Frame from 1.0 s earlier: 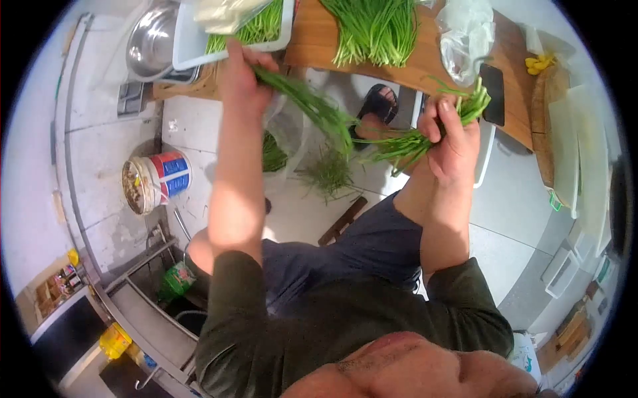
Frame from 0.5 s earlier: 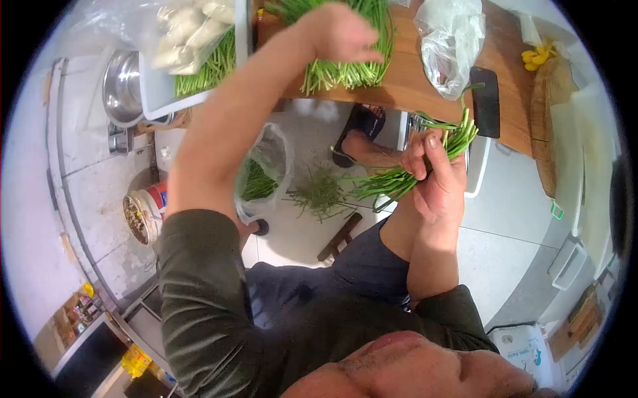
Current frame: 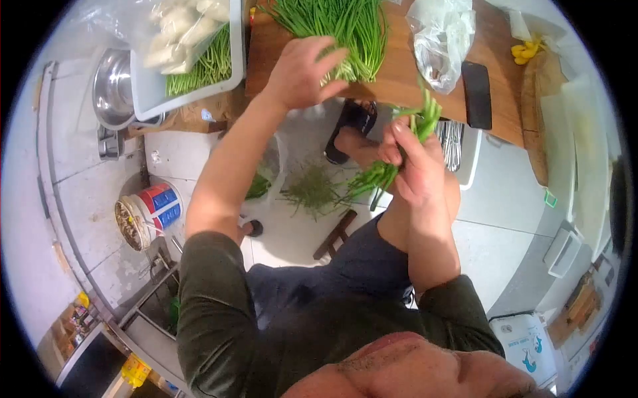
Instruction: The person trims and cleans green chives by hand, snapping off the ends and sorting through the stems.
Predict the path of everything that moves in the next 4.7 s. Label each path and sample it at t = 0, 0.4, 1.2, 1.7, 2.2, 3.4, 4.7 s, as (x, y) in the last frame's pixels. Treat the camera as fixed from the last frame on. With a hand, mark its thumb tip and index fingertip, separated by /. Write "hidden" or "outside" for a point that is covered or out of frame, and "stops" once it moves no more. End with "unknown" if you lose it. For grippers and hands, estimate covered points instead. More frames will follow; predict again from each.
bunch of green chives: (404, 146) (302, 212) (282, 246) (285, 237) (286, 230) (279, 238) (290, 242)
left hand: (341, 80)/(342, 52) (282, 204)/(285, 200) (253, 241)/(258, 234) (276, 242)/(275, 232) (268, 241)/(271, 236) (252, 225)/(266, 218) (268, 240)/(270, 236)
right hand: (396, 126)/(396, 129) (285, 211)/(284, 198) (264, 241)/(267, 229) (268, 217)/(267, 220) (276, 204)/(274, 209) (269, 238)/(271, 231) (277, 244)/(280, 239)

